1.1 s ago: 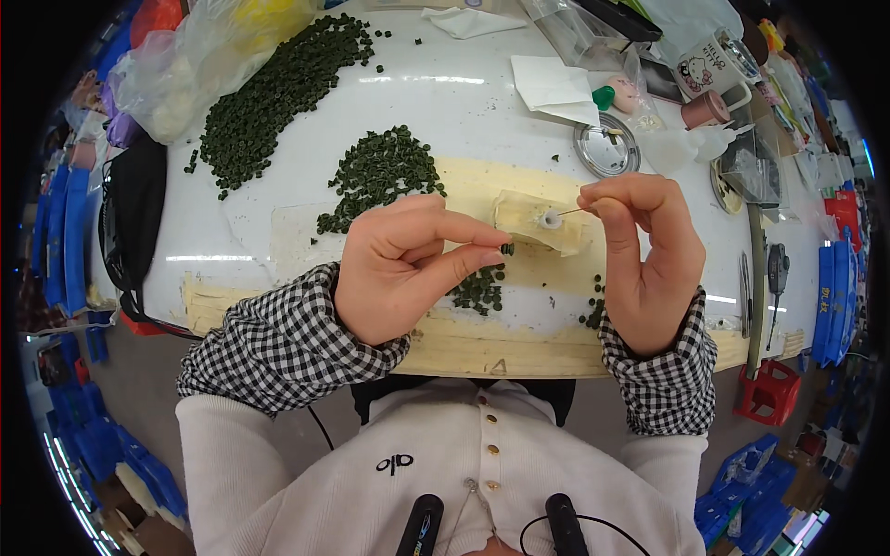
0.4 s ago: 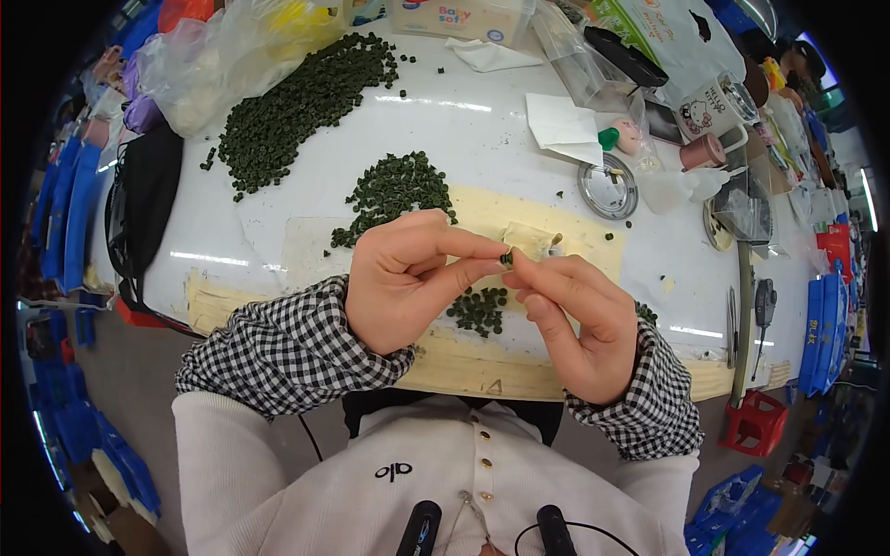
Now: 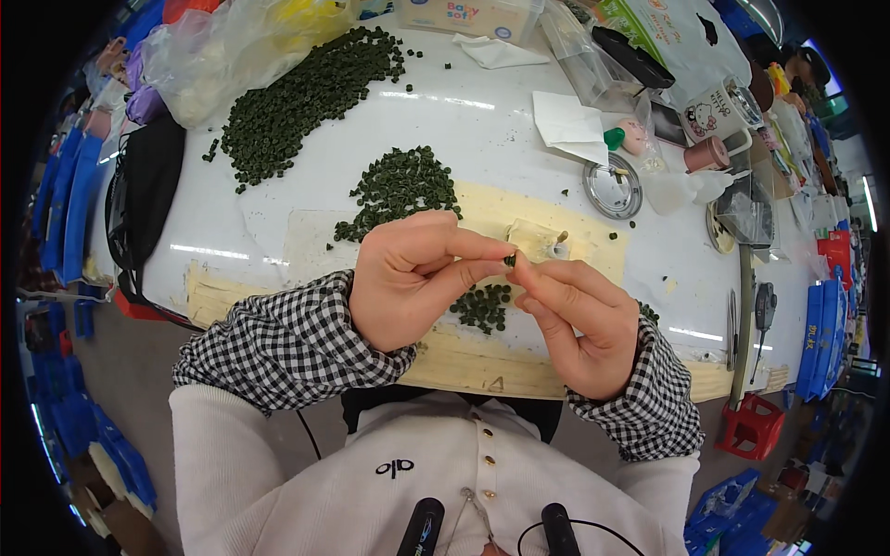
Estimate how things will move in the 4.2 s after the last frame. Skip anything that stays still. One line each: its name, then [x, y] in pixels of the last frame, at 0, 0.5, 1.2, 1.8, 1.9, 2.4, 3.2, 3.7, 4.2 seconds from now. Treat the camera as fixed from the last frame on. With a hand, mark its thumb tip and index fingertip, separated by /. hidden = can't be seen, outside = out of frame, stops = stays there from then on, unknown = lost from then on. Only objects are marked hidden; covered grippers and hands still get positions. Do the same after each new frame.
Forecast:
small dark green bead-like part: [510, 260] [513, 257] [514, 258] [515, 262] [517, 264] [516, 265] [517, 284] [509, 264] [509, 257]
thin metal applicator pin: [560, 239] [560, 239] [560, 239] [560, 239] [560, 239] [591, 256] hidden hidden [562, 240]
left hand: [488, 272]/[504, 253] [490, 268]/[501, 249] [490, 270]/[502, 249] [483, 274]/[500, 253] [485, 277]/[502, 256] [494, 277]/[506, 257] [492, 293]/[506, 275] [484, 277]/[497, 256] [483, 268]/[498, 246]
right hand: [531, 304]/[515, 259] [540, 296]/[523, 253] [541, 298]/[527, 253] [579, 250]/[587, 226] [576, 247]/[583, 224] [607, 254]/[617, 240] [591, 266]/[577, 254] [574, 241]/[581, 227] [538, 295]/[524, 259]

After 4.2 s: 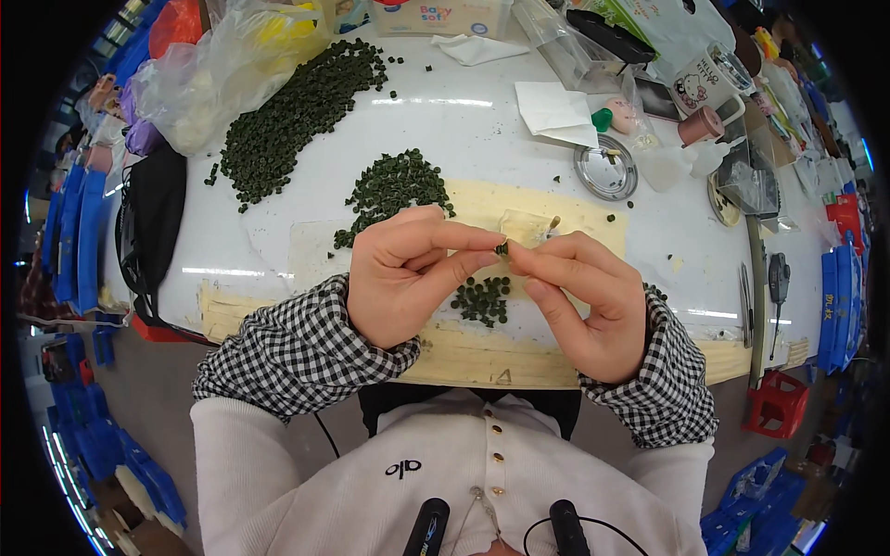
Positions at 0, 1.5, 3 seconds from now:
left hand: [478, 263]/[490, 240] [424, 174]/[454, 175] [240, 129]/[256, 119]
right hand: [535, 285]/[515, 250] [538, 300]/[523, 273] [560, 284]/[517, 294]

